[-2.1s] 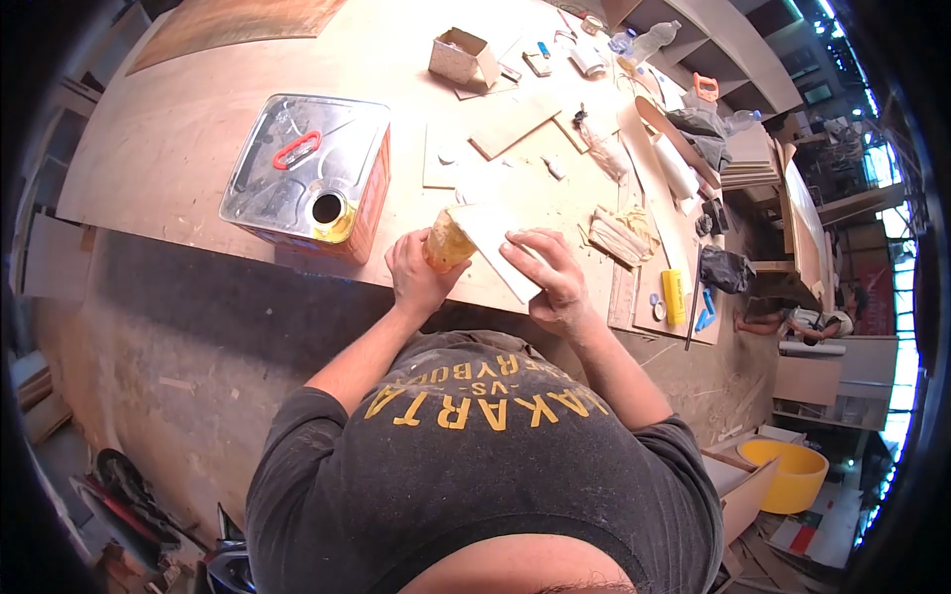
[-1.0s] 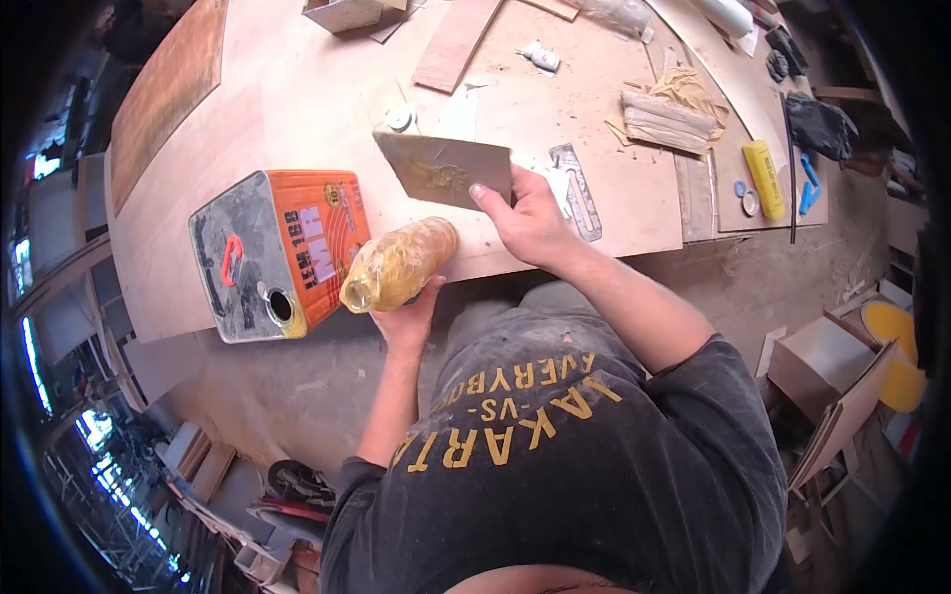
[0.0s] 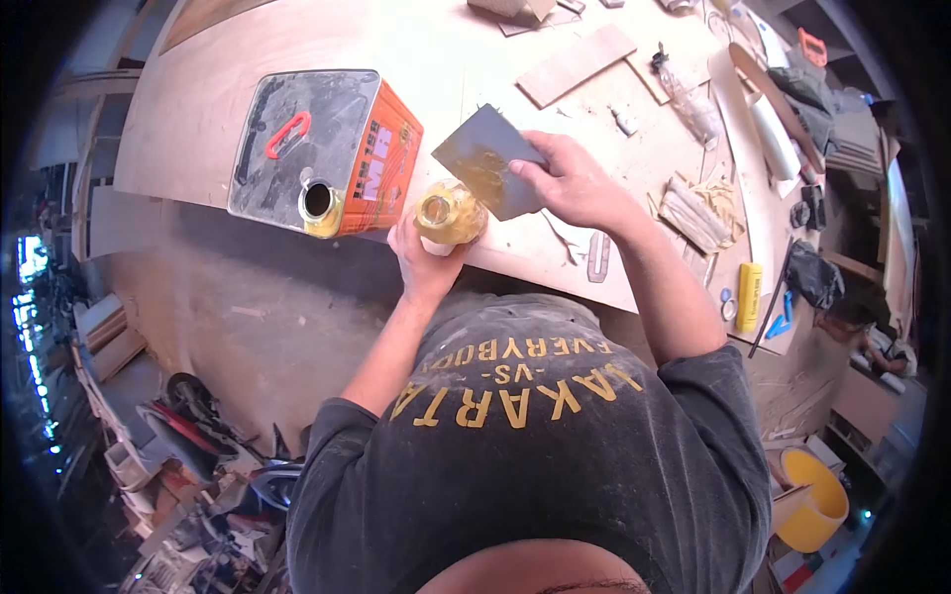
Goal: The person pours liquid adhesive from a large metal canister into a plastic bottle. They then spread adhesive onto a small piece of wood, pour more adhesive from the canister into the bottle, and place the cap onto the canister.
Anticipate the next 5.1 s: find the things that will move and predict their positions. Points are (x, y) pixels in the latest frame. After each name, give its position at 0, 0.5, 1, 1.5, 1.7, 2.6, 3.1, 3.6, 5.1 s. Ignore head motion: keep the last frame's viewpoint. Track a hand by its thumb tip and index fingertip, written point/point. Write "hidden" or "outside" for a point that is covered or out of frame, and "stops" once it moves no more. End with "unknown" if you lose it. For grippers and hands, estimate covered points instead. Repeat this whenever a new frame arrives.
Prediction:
glue-coated plastic bottle: (452, 215) (463, 209) (479, 201) (487, 213) (487, 212) (479, 202) (485, 211) (479, 209) (479, 219)
small square wood piece smeared with glue: (492, 162) (557, 204) (531, 254) (562, 263) (549, 264) (518, 278) (564, 256) (544, 236) (692, 89)
left hand: (472, 239)/(435, 203) (481, 237)/(431, 208) (474, 236)/(444, 211) (483, 239)/(451, 217) (486, 242)/(455, 222) (499, 246)/(459, 224) (495, 244)/(454, 223) (494, 242)/(454, 220) (471, 263)/(453, 252)
right hand: (516, 168)/(504, 151) (561, 240)/(561, 211) (531, 293)/(549, 246) (564, 298)/(572, 259) (554, 292)/(555, 255) (526, 313)/(525, 272) (583, 310)/(542, 281) (557, 293)/(521, 266) (718, 113)/(715, 99)

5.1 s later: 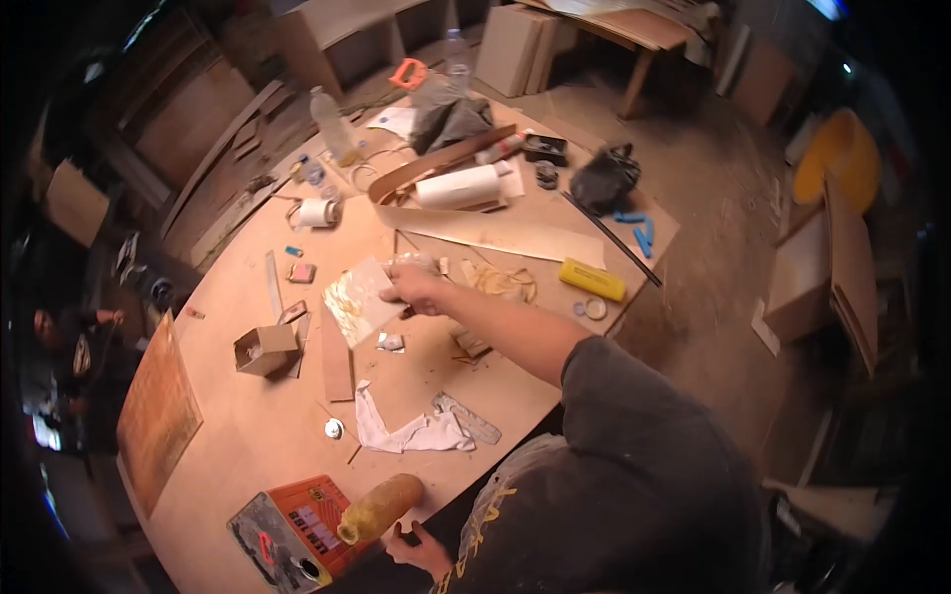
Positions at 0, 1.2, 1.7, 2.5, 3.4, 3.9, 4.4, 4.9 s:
glue-coated plastic bottle: (380, 508) (380, 508) (380, 508) (379, 504) (376, 510) (400, 576) outside outside
small square wood piece smeared with glue: (364, 300) (338, 368) (342, 360) stops
large metal canister with red handle: (294, 535) (294, 535) (294, 535) (294, 535) (290, 530) (289, 540) (300, 539) (308, 557)
left hand: (413, 524)/(398, 529) outside outside outside (226, 519)/(237, 508) (233, 526)/(243, 511) (238, 522)/(250, 505) (240, 532)/(249, 512)
right hand: (381, 295)/(375, 284) (315, 353)/(301, 353) (388, 376)/(364, 378) (400, 520)/(407, 478) (373, 512)/(393, 492) (395, 571)/(419, 558) outside/(469, 586) (443, 593)/(461, 582)

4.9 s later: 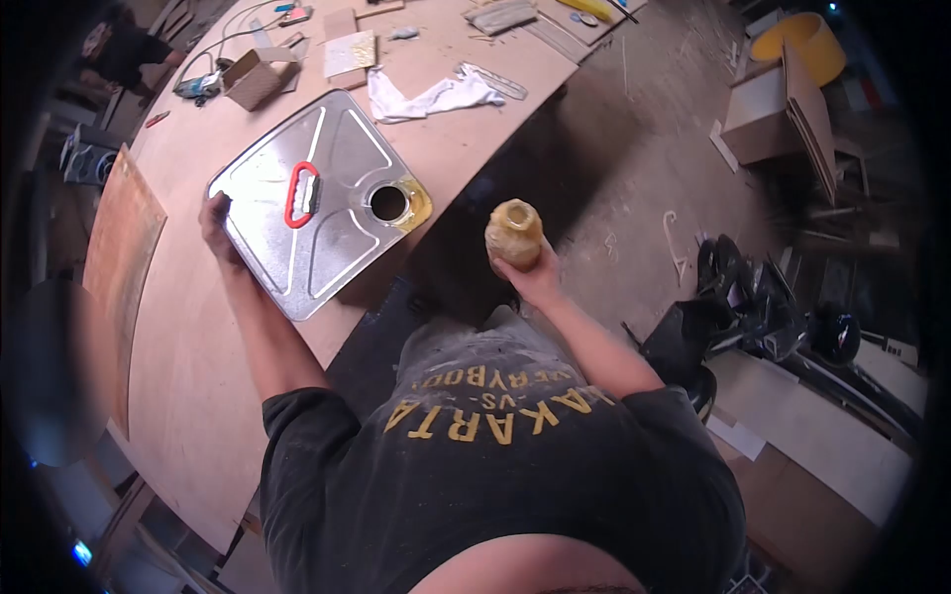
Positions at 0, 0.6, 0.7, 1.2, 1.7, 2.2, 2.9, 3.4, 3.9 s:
glue-coated plastic bottle: (514, 235) (498, 234) (497, 231) (485, 223) (485, 225) (484, 227) (481, 226) stops
large metal canister with red handle: (318, 205) (370, 190) (374, 187) (377, 175) (383, 173) (387, 175) (381, 182) stops
left hand: (218, 196)/(236, 166) (251, 173)/(258, 141) (254, 171)/(261, 140) (253, 169)/(261, 138) (256, 166)/(263, 135) (257, 166)/(262, 136) (247, 178)/(253, 148) (242, 175)/(249, 151) (236, 179)/(244, 152)
right hand: (498, 262)/(519, 230) (492, 256)/(508, 228) (491, 255)/(506, 227) (480, 245)/(494, 217) unknown

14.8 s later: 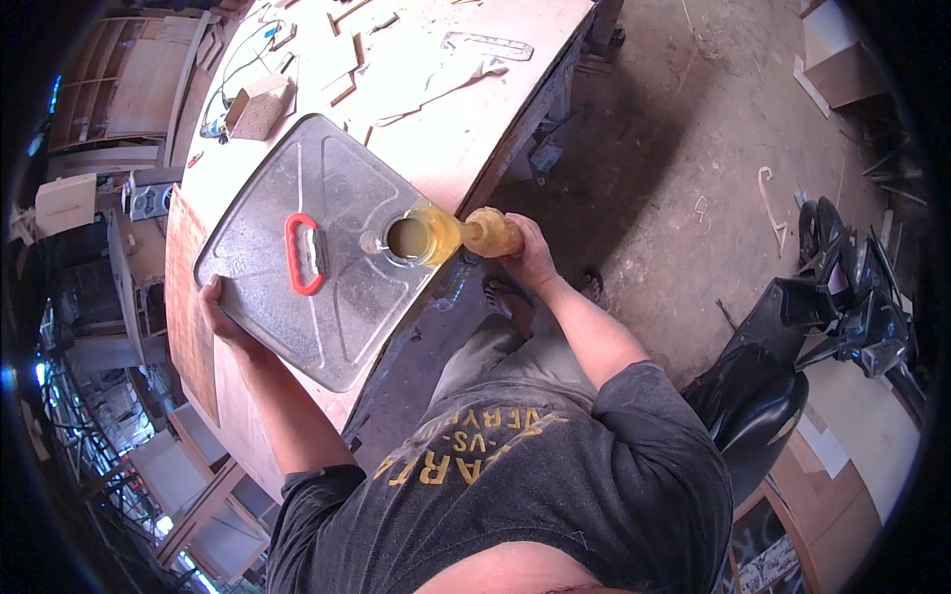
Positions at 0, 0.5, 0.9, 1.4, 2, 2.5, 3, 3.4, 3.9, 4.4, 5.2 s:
glue-coated plastic bottle: (490, 233) (494, 234) (491, 233) (491, 235) (489, 234) (491, 233) (492, 233) (491, 234) (489, 232) (483, 231) (452, 236)
large metal canister with red handle: (322, 252) (324, 252) (324, 250) (322, 249) (323, 251) (324, 252) (324, 252) (321, 251) (320, 250) (316, 250) (299, 253)
right hand: (499, 248)/(508, 217) (500, 249)/(510, 218) (501, 249)/(508, 219) (501, 250)/(508, 219) (499, 249)/(507, 218) (501, 248)/(509, 218) (500, 249)/(508, 219) (499, 250)/(509, 220) (496, 251)/(506, 219) (492, 247)/(502, 217) (462, 245)/(461, 224)

